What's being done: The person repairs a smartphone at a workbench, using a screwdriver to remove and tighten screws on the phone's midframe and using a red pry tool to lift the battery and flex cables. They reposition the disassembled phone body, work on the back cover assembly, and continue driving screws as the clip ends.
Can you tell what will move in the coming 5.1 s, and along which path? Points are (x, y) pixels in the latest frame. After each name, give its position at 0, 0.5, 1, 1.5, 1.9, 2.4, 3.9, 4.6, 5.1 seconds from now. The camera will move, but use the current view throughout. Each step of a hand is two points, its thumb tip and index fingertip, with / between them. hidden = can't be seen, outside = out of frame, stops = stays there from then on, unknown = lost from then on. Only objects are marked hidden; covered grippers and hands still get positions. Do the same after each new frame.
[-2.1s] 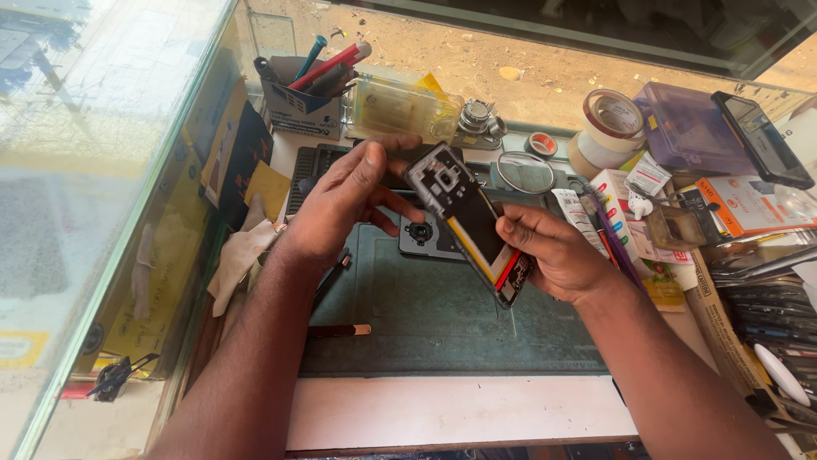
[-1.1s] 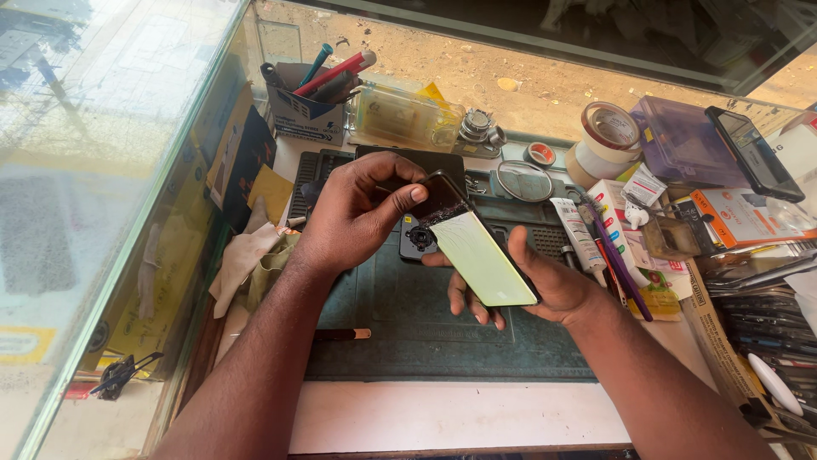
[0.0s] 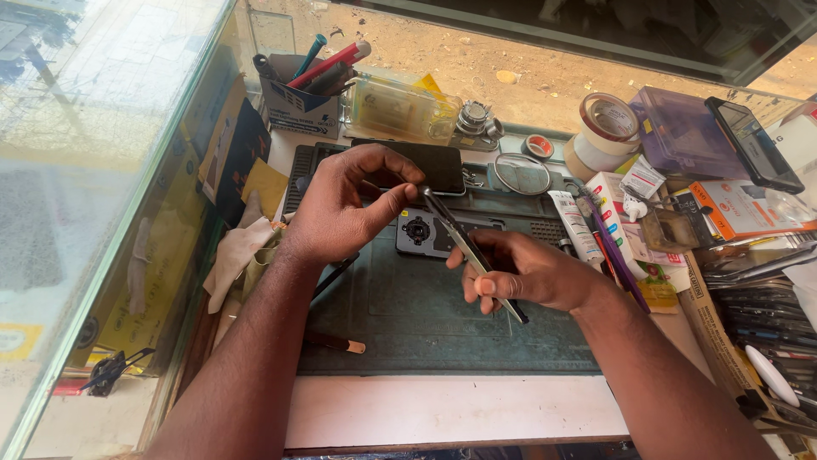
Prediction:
opened smartphone body with exposed battery: (474, 254) (473, 297) (459, 304) stops
left hand: (418, 191)/(419, 180) (398, 193)/(400, 191) (395, 204)/(399, 199) (393, 204)/(397, 202) (398, 216)/(398, 211) (386, 210)/(388, 206) (353, 265)/(342, 255) (378, 235)/(366, 225) (367, 243)/(358, 228)
right hand: (492, 286)/(454, 265) (491, 351)/(482, 266) (467, 356)/(456, 265) (462, 322)/(449, 309) (460, 320)/(452, 315) (462, 318)/(447, 307) (594, 196)/(596, 187) (605, 210)/(608, 202) (620, 229)/(623, 220)

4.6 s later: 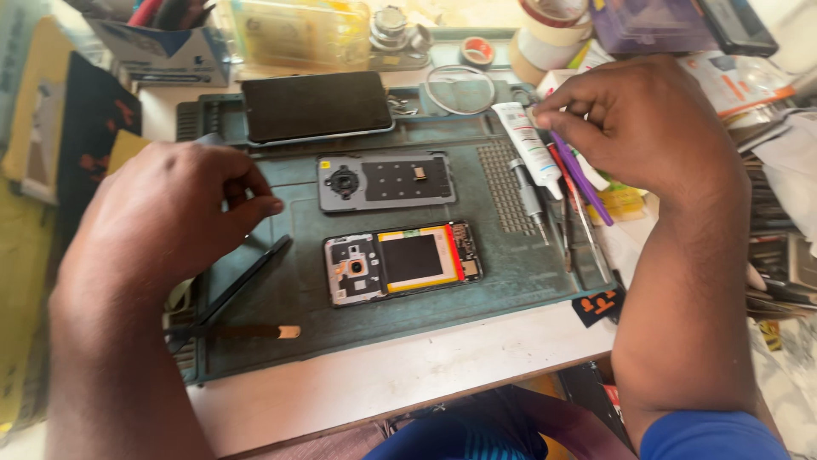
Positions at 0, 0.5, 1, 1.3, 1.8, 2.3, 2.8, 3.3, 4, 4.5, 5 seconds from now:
gray precision screwdriver: (529, 197) (529, 197) (529, 197) (529, 197) (520, 199) (479, 154) (467, 168) (491, 209) (474, 220) (473, 228) (479, 168)
left hand: (271, 204)/(256, 194) (264, 216)/(251, 199) (266, 203)/(253, 192) (254, 207)/(241, 196) (299, 244)/(273, 225) (310, 239)/(288, 226) (299, 229)/(291, 218) (306, 236)/(289, 227) (308, 249)/(291, 233) (305, 247)/(298, 230) (304, 234)/(300, 222)
right hand: (543, 120)/(547, 108) (568, 139)/(572, 127) (593, 159)/(586, 150) (533, 178)/(535, 175) (514, 217)/(521, 179) (478, 182)/(458, 114) (479, 181)/(438, 148) (462, 244)/(453, 204) (460, 257)/(458, 220) (457, 278)/(473, 238) (470, 138)/(474, 176)

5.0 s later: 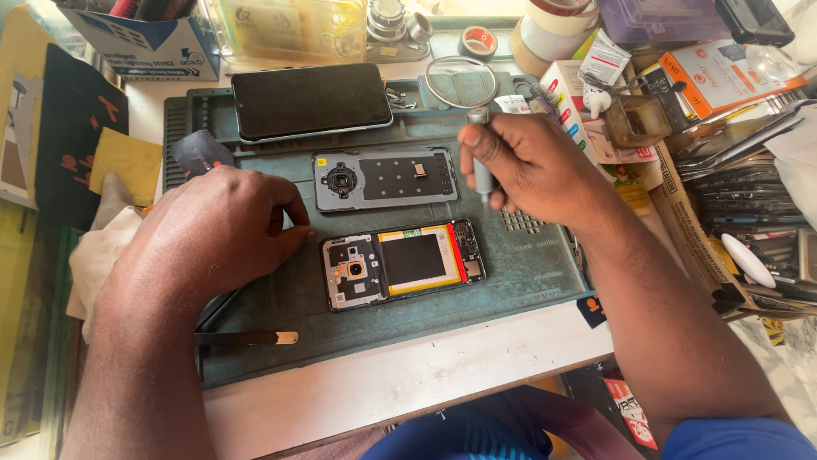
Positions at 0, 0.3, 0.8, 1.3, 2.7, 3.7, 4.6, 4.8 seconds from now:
gray precision screwdriver: (483, 166) (469, 168) stops
left hand: (301, 238)/(296, 225) (308, 224)/(302, 215) (329, 223)/(325, 209) (332, 224)/(324, 213) (446, 294)/(450, 235) (445, 296)/(456, 217) stops
right hand: (473, 135)/(477, 174) (453, 148)/(453, 160) (449, 154)/(451, 168) stops

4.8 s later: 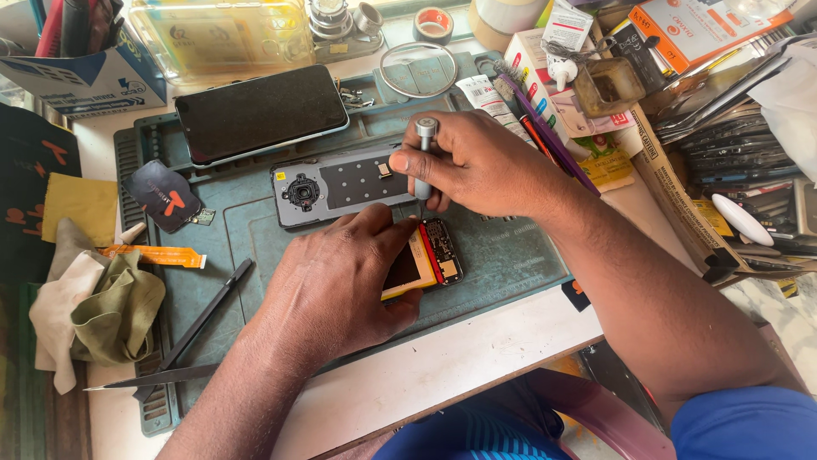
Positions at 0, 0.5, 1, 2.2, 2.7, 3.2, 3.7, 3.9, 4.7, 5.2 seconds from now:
gray precision screwdriver: (424, 172) (427, 172) (429, 171) (434, 166) (458, 189) (447, 191) (446, 202) (445, 203) (453, 216) (473, 226)
left hand: (411, 311)/(414, 222) (410, 316)/(416, 220) (409, 323)/(418, 226) (406, 325)/(420, 226) (408, 313)/(424, 219) (391, 309)/(391, 244) (388, 311)/(360, 260) stops
right hand: (394, 160)/(404, 171) (399, 159)/(410, 175) (404, 156)/(412, 174) (411, 150)/(418, 168) (449, 243)/(443, 214) (428, 242)/(432, 228) (427, 247)/(426, 241) (426, 246)/(424, 240) (441, 255)/(431, 243) (462, 271)/(457, 256)

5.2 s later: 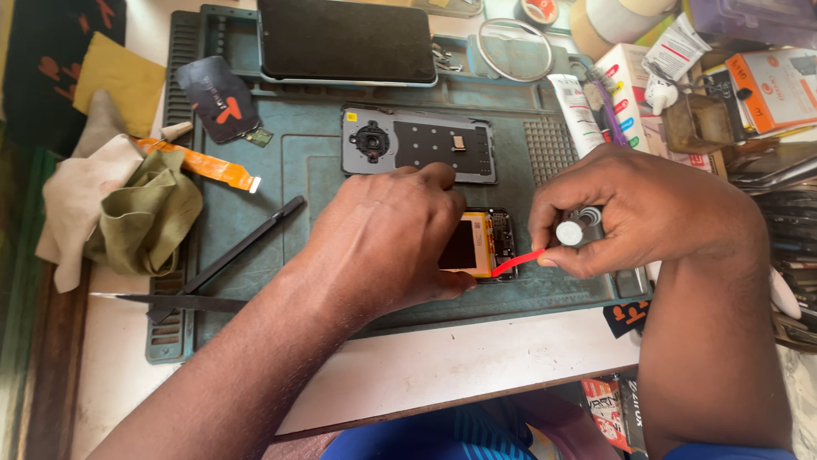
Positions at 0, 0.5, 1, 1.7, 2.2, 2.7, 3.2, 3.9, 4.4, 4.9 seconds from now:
gray precision screwdriver: (581, 225) (573, 216) (573, 203) (601, 190) (656, 196) (664, 195) (655, 194) (590, 173) (583, 169) (589, 158)
thin red strip: (516, 261) (516, 251) (522, 240) (536, 233) (570, 259) (573, 263) (566, 254) (524, 231) (526, 234) (526, 221)
left hand: (461, 291)/(441, 229) (465, 289)/(452, 227) (471, 287)/(471, 213) (478, 289)/(481, 206) (493, 283)/(487, 212) (485, 271)/(482, 239) (490, 251)/(487, 236) (494, 247)/(504, 228) (489, 243)/(494, 224) (498, 242)/(490, 225)
right hand: (555, 269)/(550, 252) (540, 250)/(533, 234) (541, 228)/(533, 213) (559, 225)/(546, 213) (612, 246)/(594, 226) (614, 250)/(603, 229) (606, 244)/(592, 225) (536, 205)/(529, 201) (534, 204)/(528, 203) (534, 188)/(536, 192)

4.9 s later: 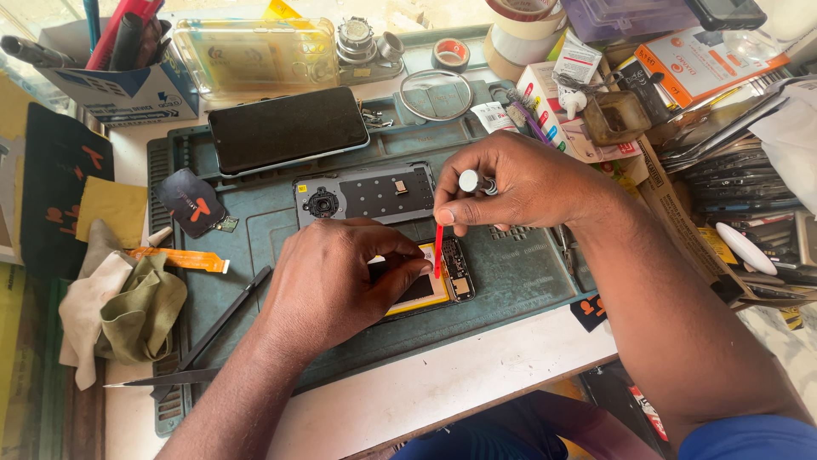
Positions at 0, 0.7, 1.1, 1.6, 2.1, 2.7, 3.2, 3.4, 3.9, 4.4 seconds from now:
gray precision screwdriver: (481, 184) (478, 196) (469, 202) (462, 209) (461, 213) (458, 219) (456, 221) (465, 215) stops
thin red strip: (438, 249) (453, 266) stops
right hand: (440, 220)/(449, 221) (449, 238)/(451, 236) (443, 242)/(444, 239) (437, 244)/(441, 240) (444, 254)/(441, 240) (441, 257)/(442, 238) (444, 257)/(454, 235) (445, 246)/(451, 237) (454, 242)/(441, 230) (455, 245)/(448, 231)

